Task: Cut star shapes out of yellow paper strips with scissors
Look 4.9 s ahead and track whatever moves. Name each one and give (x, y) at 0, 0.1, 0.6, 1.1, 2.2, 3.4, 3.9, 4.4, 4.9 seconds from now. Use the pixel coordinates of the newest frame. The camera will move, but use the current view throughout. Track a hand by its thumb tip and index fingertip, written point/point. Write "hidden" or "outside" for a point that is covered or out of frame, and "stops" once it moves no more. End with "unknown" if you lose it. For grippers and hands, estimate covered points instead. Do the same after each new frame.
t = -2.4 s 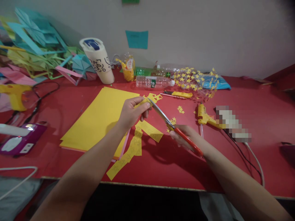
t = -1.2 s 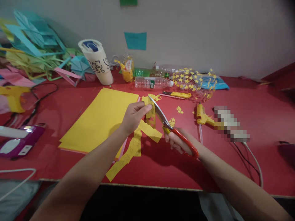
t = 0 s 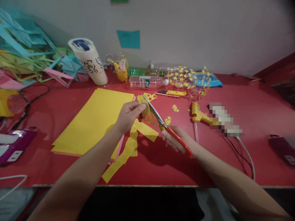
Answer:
yellow paper strip: (144, 108) (144, 107) (145, 108) (145, 108) (137, 99) (134, 97) stops
left hand: (148, 104)/(142, 116) (145, 102)/(142, 116) (145, 103)/(139, 117) (149, 103)/(140, 118) (141, 100)/(139, 100) (141, 99)/(138, 103) (141, 100)/(138, 103) (140, 101)/(137, 105) (140, 101)/(135, 104)

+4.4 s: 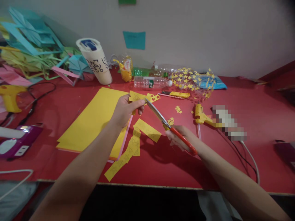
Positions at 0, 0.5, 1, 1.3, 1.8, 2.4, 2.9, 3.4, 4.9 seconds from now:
yellow paper strip: (138, 97) (137, 97) (138, 99) (140, 100) (137, 100) (136, 100) (141, 101) (141, 101) (146, 96)
left hand: (145, 101)/(141, 105) (145, 101)/(139, 104) (145, 101)/(145, 105) (147, 102)/(146, 107) (145, 105)/(143, 110) (145, 105)/(143, 109) (149, 104)/(148, 108) (149, 104)/(147, 109) (153, 100)/(156, 111)

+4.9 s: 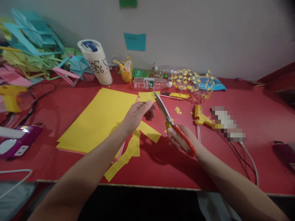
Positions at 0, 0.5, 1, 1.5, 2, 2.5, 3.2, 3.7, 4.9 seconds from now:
yellow paper strip: (147, 96) (140, 93) (140, 94) (144, 93) (146, 92) (146, 92) (141, 93) (143, 95) (144, 93)
left hand: (154, 101)/(156, 112) (144, 99)/(145, 100) (144, 101)/(145, 103) (142, 98)/(139, 99) (141, 98)/(139, 95) (141, 98)/(139, 95) (144, 100)/(141, 105) (148, 102)/(146, 107) (146, 100)/(144, 106)
right hand: (162, 129)/(173, 137) (159, 133)/(171, 138) (160, 135)/(172, 140) (161, 135)/(173, 139) (160, 135)/(172, 140) (160, 136)/(172, 140) (161, 134)/(174, 139) (164, 132)/(170, 140) (161, 132)/(172, 139)

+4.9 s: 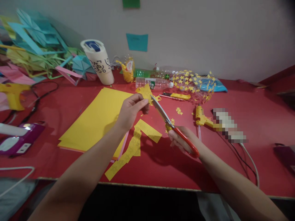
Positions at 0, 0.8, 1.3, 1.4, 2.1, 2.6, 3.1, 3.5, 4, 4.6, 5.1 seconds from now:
yellow paper strip: (146, 93) (152, 94) (154, 96) (154, 96) (155, 98) (154, 97) (154, 96) (155, 94) (155, 94) (156, 94) (153, 99)

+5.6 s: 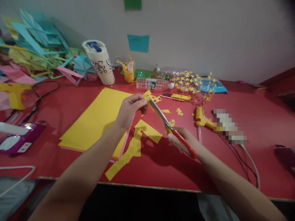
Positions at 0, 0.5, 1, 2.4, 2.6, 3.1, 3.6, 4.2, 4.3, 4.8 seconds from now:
red-handled scissors: (171, 128) (172, 128) (172, 129) (171, 129) (172, 128) (171, 129) (171, 129) (171, 128) (173, 126) (179, 120)
yellow paper strip: (151, 101) (151, 102) (151, 102) (157, 102) (158, 103) (159, 103) (159, 102) (158, 102) (154, 103) (164, 135)
left hand: (146, 101)/(146, 106) (146, 103)/(146, 107) (146, 103)/(146, 106) (146, 103)/(144, 105) (148, 105)/(146, 106) (150, 105)/(147, 108) (151, 104)/(148, 106) (150, 104)/(148, 106) (151, 105)/(148, 107) (164, 131)/(162, 132)
right hand: (162, 136)/(173, 141) (162, 137)/(173, 141) (162, 136)/(174, 141) (162, 136)/(174, 141) (162, 137)/(172, 141) (162, 136)/(172, 141) (161, 135)/(173, 142) (160, 136)/(172, 141) (162, 134)/(173, 139) (166, 130)/(171, 131)

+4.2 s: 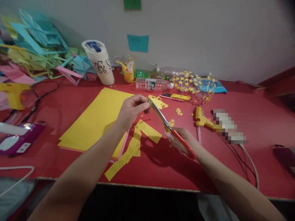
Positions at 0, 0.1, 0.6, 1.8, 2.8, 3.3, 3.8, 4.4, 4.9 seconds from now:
red-handled scissors: (170, 128) (172, 126) (178, 120) (175, 124) (170, 126) stops
yellow paper strip: (158, 103) (154, 103) (164, 135) (165, 128) (149, 95) stops
left hand: (150, 104)/(148, 106) (150, 105)/(148, 107) (163, 131)/(161, 132) (163, 124)/(160, 120) (147, 101)/(145, 105) (148, 103)/(145, 105) (149, 103)/(147, 107) stops
right hand: (160, 136)/(172, 141) (161, 134)/(172, 139) (165, 130)/(171, 131) (168, 133)/(173, 137) (161, 134)/(169, 139) stops

